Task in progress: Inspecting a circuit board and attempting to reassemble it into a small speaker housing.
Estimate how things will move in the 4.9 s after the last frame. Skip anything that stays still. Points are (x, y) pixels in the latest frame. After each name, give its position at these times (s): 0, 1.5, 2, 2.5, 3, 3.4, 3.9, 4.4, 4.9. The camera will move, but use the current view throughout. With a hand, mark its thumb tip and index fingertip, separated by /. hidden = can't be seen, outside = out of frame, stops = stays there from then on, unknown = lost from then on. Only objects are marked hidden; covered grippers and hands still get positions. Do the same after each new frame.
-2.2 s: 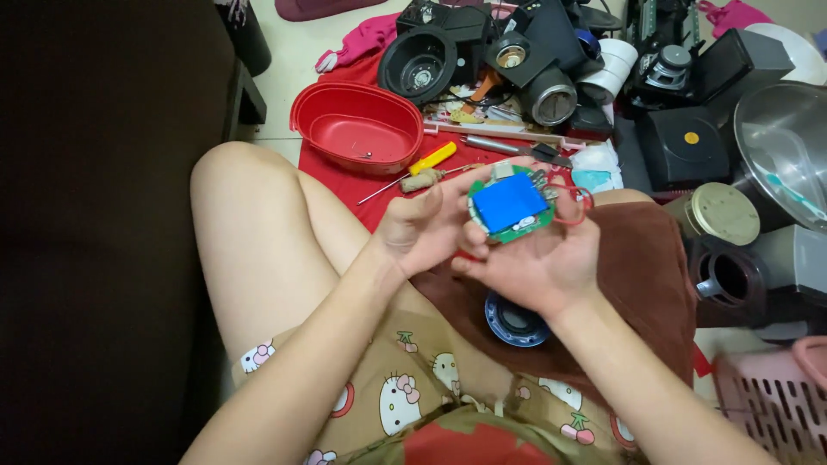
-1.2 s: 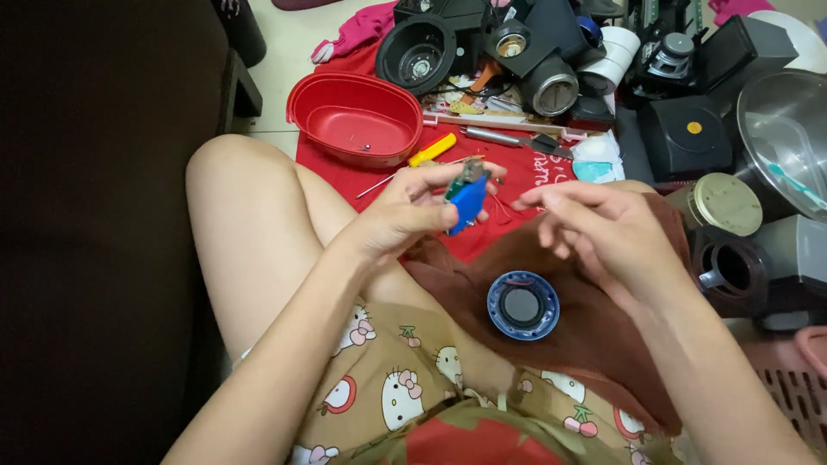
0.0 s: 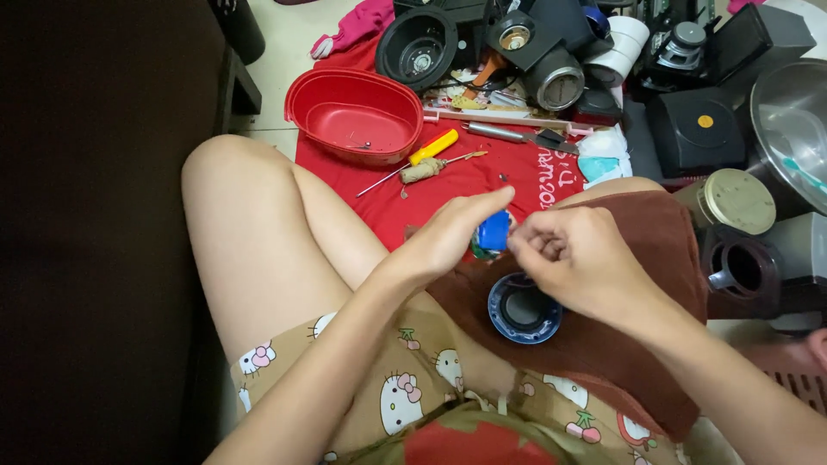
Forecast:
round green circuit board with blue battery: (491, 234) (460, 211) (469, 209) (486, 226) (470, 233) (453, 226) (340, 184) (405, 179) (428, 192)
thin red wire: hidden hidden hidden hidden hidden hidden hidden (536, 154) (448, 141)
left hand: (519, 194)/(510, 219) (491, 190)/(485, 235) (499, 178)/(486, 225) (521, 222)/(502, 206) (498, 216)/(492, 221) (490, 212)/(481, 217) (323, 145)/(333, 151) (413, 146)/(408, 147) (398, 147)/(441, 158)
right hand: (517, 250)/(515, 256) (493, 225)/(493, 234) (501, 222)/(499, 226) (506, 232)/(491, 227) (495, 231)/(488, 238) (489, 231)/(484, 238) (567, 201)/(557, 201) (572, 177)/(570, 172) (470, 156)/(483, 99)

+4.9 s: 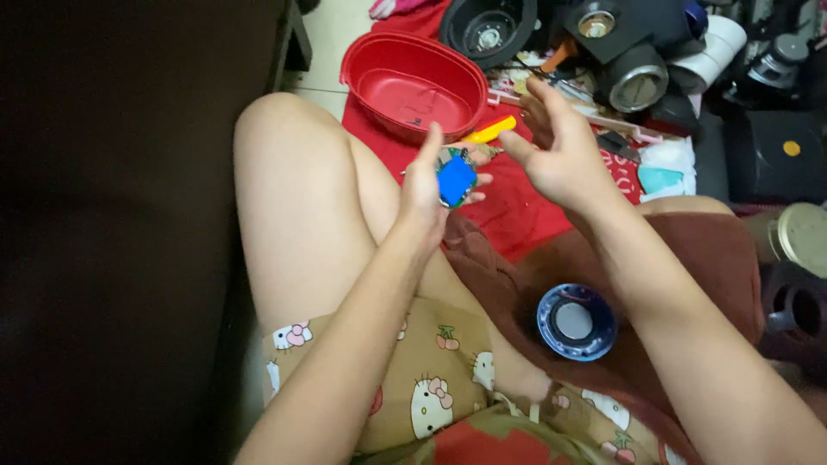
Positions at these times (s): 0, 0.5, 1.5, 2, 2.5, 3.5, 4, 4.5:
round green circuit board with blue battery: (455, 178) (517, 207) (595, 221) (594, 229) (593, 216) (613, 234) (562, 246) (650, 249)
thin red wire: (482, 126) (394, 105) stops
left hand: (429, 126)/(472, 143) (477, 144)/(551, 174) (579, 229)/(594, 219) (582, 238)/(598, 222) (583, 222)/(592, 210) (574, 228)/(564, 230) (536, 248)/(529, 258) (535, 285)/(541, 275)
right hand: (506, 144)/(527, 82) (497, 255)/(536, 166) (620, 241)/(627, 210) (644, 233)/(645, 210) (609, 235)/(648, 184) (619, 220)/(598, 218) (547, 282)/(585, 214) (662, 264)/(654, 239)

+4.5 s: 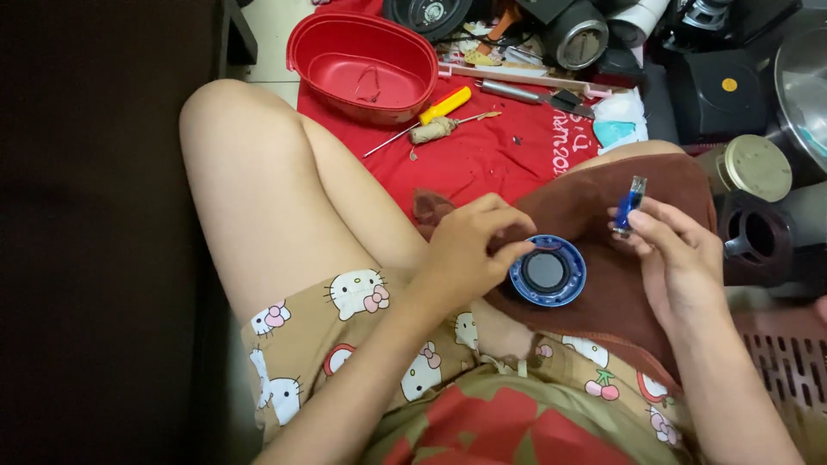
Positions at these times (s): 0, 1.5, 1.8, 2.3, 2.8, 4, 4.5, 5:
round green circuit board with blue battery: (629, 208) (580, 258) (571, 260) (565, 262) (549, 230) (530, 209) stops
blue cylindrical speaker housing: (547, 271) (551, 269) (541, 280) (533, 262) (519, 235) (498, 221) stops
left hand: (523, 247)/(528, 236) (535, 269)/(550, 252) (527, 263)/(540, 246) (533, 311)/(550, 240) (546, 272)/(523, 205) (535, 257)/(498, 192) stops
right hand: (641, 220)/(632, 199) (586, 306)/(581, 229) (570, 301)/(573, 232) (555, 304)/(569, 239) (545, 273)/(562, 201) (521, 262)/(540, 180) (526, 254)/(538, 179) (526, 248)/(544, 178)

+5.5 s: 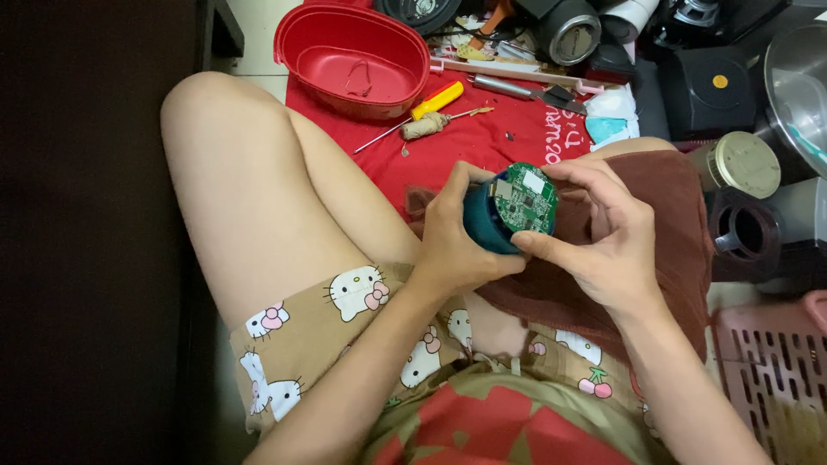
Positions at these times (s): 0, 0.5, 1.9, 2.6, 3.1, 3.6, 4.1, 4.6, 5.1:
round green circuit board with blue battery: (523, 200) (528, 200) (536, 200) (577, 189) (541, 201) (602, 152) (481, 197) (488, 197) (492, 190)
blue cylindrical speaker housing: (492, 217) (495, 220) (497, 218) (519, 226) (488, 228) (464, 208) (445, 209) stops
left hand: (526, 254)/(493, 185) (526, 257)/(498, 187) (529, 256)/(498, 188) (496, 216)/(517, 186) (454, 173)/(500, 188) (401, 161)/(460, 175) (399, 158)/(464, 167) (407, 158)/(469, 167) (408, 158)/(470, 165)
right hand: (520, 242)/(542, 174) (528, 243)/(546, 168) (537, 241)/(546, 169) (592, 233)/(576, 160) (544, 248)/(546, 167) (596, 186)/(621, 142) (458, 235)/(510, 168) (463, 231)/(516, 166) (471, 228)/(519, 164)

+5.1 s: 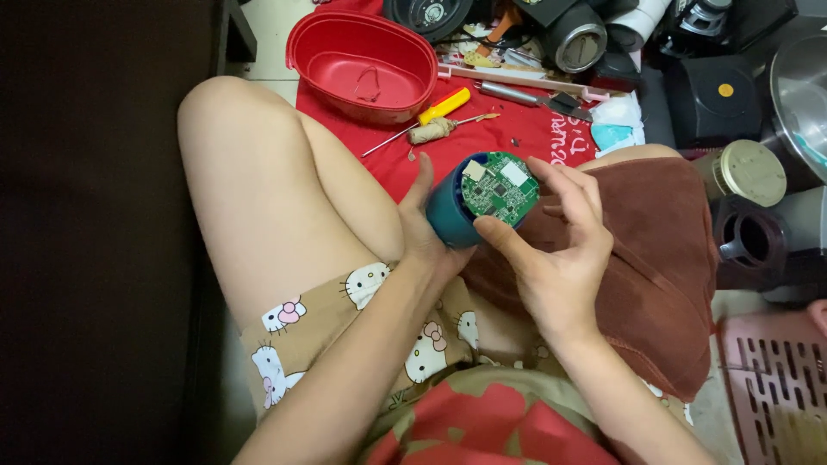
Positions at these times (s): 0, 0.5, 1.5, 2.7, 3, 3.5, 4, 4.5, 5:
round green circuit board with blue battery: (499, 189) (497, 191) (503, 192) (498, 200) (483, 196) (483, 199) (494, 199) stops
left hand: (417, 158)/(477, 166) (418, 159)/(477, 167) (425, 157)/(483, 170) (442, 170)/(472, 175) (433, 168)/(467, 169) (431, 168)/(461, 171) (442, 173)/(474, 172) (437, 176)/(467, 176) (438, 180)/(459, 181)
right hand: (478, 225)/(525, 163) (477, 225)/(524, 161) (490, 224)/(519, 163) (480, 233)/(495, 163) (461, 232)/(496, 162) (459, 241)/(493, 167) (471, 236)/(496, 165) (472, 225)/(493, 165) (476, 231)/(497, 174)

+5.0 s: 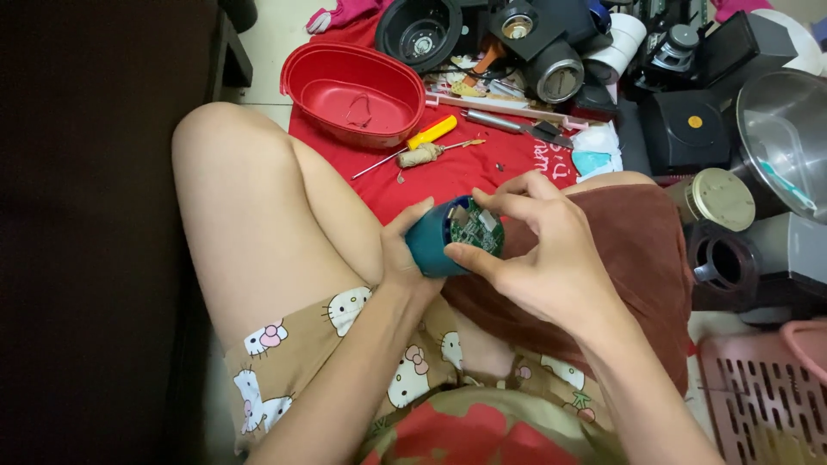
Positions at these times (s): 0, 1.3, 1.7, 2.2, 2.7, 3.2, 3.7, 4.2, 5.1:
round green circuit board with blue battery: (476, 229) (491, 233) (459, 211) (463, 213) (500, 226) (480, 224) stops
blue cylindrical speaker housing: (439, 239) (448, 234) (425, 226) (428, 228) (444, 230) (438, 232) stops
left hand: (422, 204)/(443, 205) (434, 193)/(447, 191) (403, 181)/(415, 189) (410, 182)/(421, 190) (419, 194)/(441, 194) stops
right hand: (456, 256)/(475, 201) (467, 214)/(473, 195) (493, 205)/(473, 184) (482, 213)/(482, 179) (484, 269)/(501, 196) (461, 263)/(482, 192) (459, 264)/(479, 194) (456, 267)/(478, 201) (454, 261)/(455, 203)

